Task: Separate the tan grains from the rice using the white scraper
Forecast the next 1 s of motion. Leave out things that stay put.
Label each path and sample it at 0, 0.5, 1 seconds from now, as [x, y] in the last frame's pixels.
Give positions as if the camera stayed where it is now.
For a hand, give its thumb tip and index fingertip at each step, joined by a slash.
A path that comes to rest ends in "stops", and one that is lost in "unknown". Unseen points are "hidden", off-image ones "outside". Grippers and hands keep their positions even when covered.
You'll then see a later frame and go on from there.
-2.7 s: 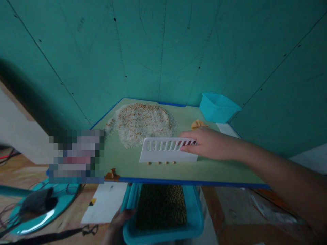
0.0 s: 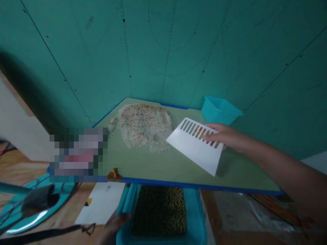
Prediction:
white slotted scraper: [197, 144] [191, 144] [185, 144]
right hand: [203, 138]/[198, 133] [197, 140]/[193, 134] [192, 140]/[188, 135]

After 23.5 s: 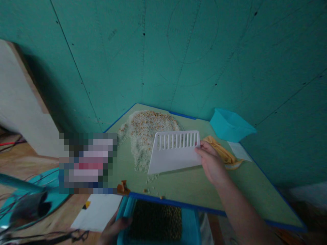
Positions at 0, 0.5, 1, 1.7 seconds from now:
white slotted scraper: [175, 151] [181, 149] [197, 166] [199, 173]
teal tub of grains: hidden [156, 225] [161, 228] [166, 234]
right hand: [195, 149]/[195, 145] [200, 148]/[200, 144] [217, 168]/[218, 163] [224, 180]/[223, 173]

